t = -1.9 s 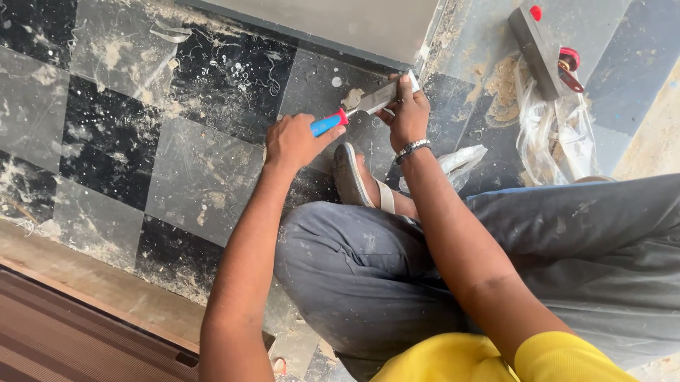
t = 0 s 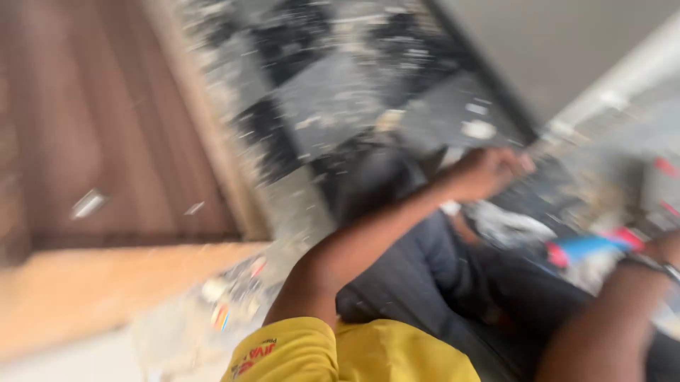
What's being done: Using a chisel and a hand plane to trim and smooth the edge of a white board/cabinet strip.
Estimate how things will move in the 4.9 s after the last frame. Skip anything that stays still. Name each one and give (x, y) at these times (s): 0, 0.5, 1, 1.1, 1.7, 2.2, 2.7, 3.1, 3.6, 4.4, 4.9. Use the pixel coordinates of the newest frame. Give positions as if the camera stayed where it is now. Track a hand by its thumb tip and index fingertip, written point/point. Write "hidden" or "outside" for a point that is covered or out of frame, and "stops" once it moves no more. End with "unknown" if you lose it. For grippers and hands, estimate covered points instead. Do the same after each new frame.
chisel with blue and red handle: hidden hidden hidden hidden outside outside (546, 284) (542, 174) (563, 171) stops
black smartphone: hidden hidden outside outside hidden hidden (414, 249) (439, 251) (475, 232) (456, 253) (450, 253)
left hand: (519, 176)/(515, 168) outside outside (69, 171)/(4, 178) (483, 186)/(471, 200) (383, 253)/(399, 250) (390, 275)/(445, 245) (422, 275)/(470, 240) (472, 266)/(497, 219) (444, 286)/(478, 241) (443, 288)/(470, 233)

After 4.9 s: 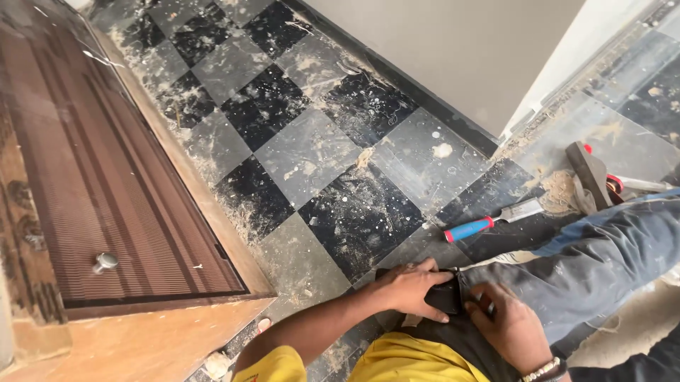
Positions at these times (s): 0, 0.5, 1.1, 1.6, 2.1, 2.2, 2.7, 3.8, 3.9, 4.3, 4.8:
black smartphone: (441, 294) (444, 299) (426, 315) (420, 291) (425, 287) (426, 286) (432, 282) (418, 278) (411, 283) hidden hidden
left hand: (446, 325)/(450, 274) (451, 330)/(449, 282) (408, 352)/(440, 293) (399, 297)/(431, 272) (398, 283)/(427, 263) (402, 288)/(426, 267) (427, 310)/(447, 267) (427, 286)/(422, 265) (422, 293)/(413, 273) (434, 292)/(432, 286) (400, 315)/(416, 283)
right hand: (468, 303)/(477, 294) (454, 299)/(456, 291) (460, 295)/(466, 292) (444, 271)/(459, 277) (458, 285)/(469, 284) (453, 285)/(465, 284) (454, 288)/(461, 293) (455, 269)/(454, 258) (448, 271)/(444, 266) (458, 245)/(456, 244) (435, 300)/(436, 301)

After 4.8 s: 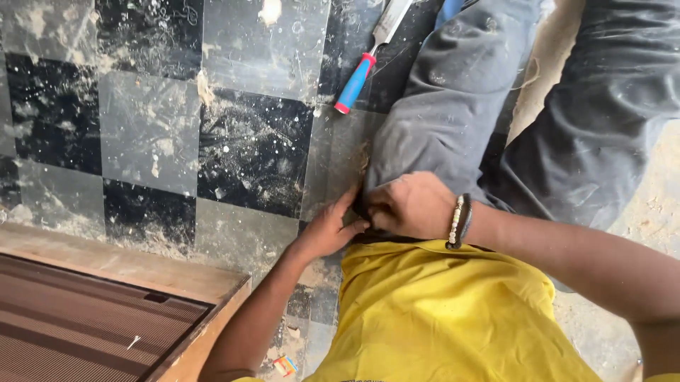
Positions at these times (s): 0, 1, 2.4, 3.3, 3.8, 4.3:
left hand: (368, 222)/(360, 177) (335, 49)/(330, 38) (282, 86)/(249, 82) outside outside outside
right hand: (378, 213)/(381, 207) (487, 258)/(478, 261) outside outside outside outside

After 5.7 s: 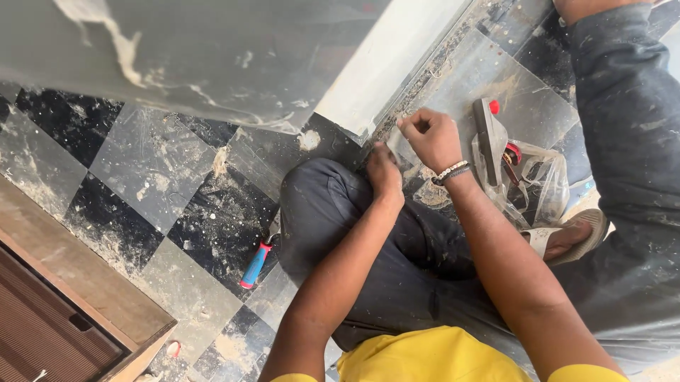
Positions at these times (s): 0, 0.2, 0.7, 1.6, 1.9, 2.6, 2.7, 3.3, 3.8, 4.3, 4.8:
strip of white masking tape: (397, 128) (383, 130) hidden hidden hidden hidden hidden hidden hidden hidden hidden
strip of white masking tape: hidden hidden hidden hidden hidden hidden hidden hidden (372, 125) (374, 126) (384, 137)
left hand: (377, 143)/(394, 151) (388, 139)/(395, 138) (403, 149)/(405, 147) (389, 141)/(383, 141) (385, 141)/(385, 142) (373, 142)/(385, 137) (375, 142)/(384, 137) (374, 138)/(387, 135) (367, 130)/(384, 128) (370, 134)/(386, 125) (368, 128)/(386, 127)
right hand: (401, 125)/(409, 131) (399, 142)/(403, 147) (391, 130)/(397, 108) (378, 133)/(374, 119) (373, 132)/(375, 123) (375, 124)/(379, 124) (377, 122)/(381, 124) (378, 120)/(381, 124) (393, 142)/(396, 144) (374, 128)/(375, 123) (382, 137)/(383, 134)

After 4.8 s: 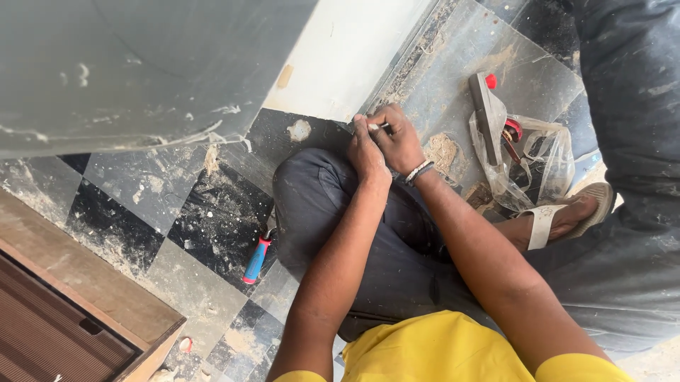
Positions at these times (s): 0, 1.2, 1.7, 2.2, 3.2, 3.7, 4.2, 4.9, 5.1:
strip of white masking tape: (373, 126) (408, 94) (394, 103) stops
left hand: (355, 119)/(375, 116) (402, 98)/(412, 113) (411, 64)/(412, 70) (402, 54)/(408, 62) (384, 78)/(386, 80) (383, 63)/(382, 58) stops
right hand: (369, 127)/(370, 124) (494, 13)/(482, 21) outside outside outside outside unknown

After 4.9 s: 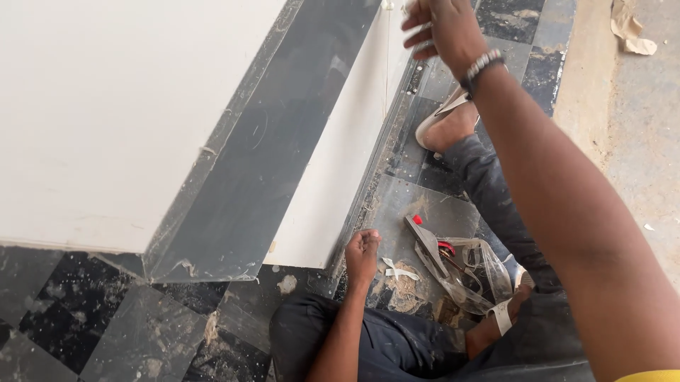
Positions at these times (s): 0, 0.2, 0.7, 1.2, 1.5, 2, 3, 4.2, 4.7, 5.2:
metal hand plane with red knob: (428, 245) (428, 245) (428, 245) (428, 245) (428, 245) (428, 245) (428, 245) (427, 218) (431, 197) (407, 206)
crumpled piece of masking tape: (388, 5) (404, 66) (432, 165) (516, 167) hidden hidden hidden hidden hidden hidden
left hand: (374, 233)/(376, 233) (375, 233)/(376, 232) (372, 231)/(374, 231) (373, 234)/(372, 233) (371, 235)/(369, 233) (374, 231)/(368, 222) (367, 226)/(371, 232) (375, 239)/(352, 219) (375, 238)/(352, 221) (381, 241)/(352, 232)
right hand: outside/(409, 28) outside/(401, 16) (441, 160)/(435, 160) (528, 138)/(521, 149) (515, 144)/(507, 152) (374, 223)/(375, 233) (442, 198)/(434, 196) (423, 229)/(429, 217) (427, 203)/(428, 206) (415, 201)/(404, 205)

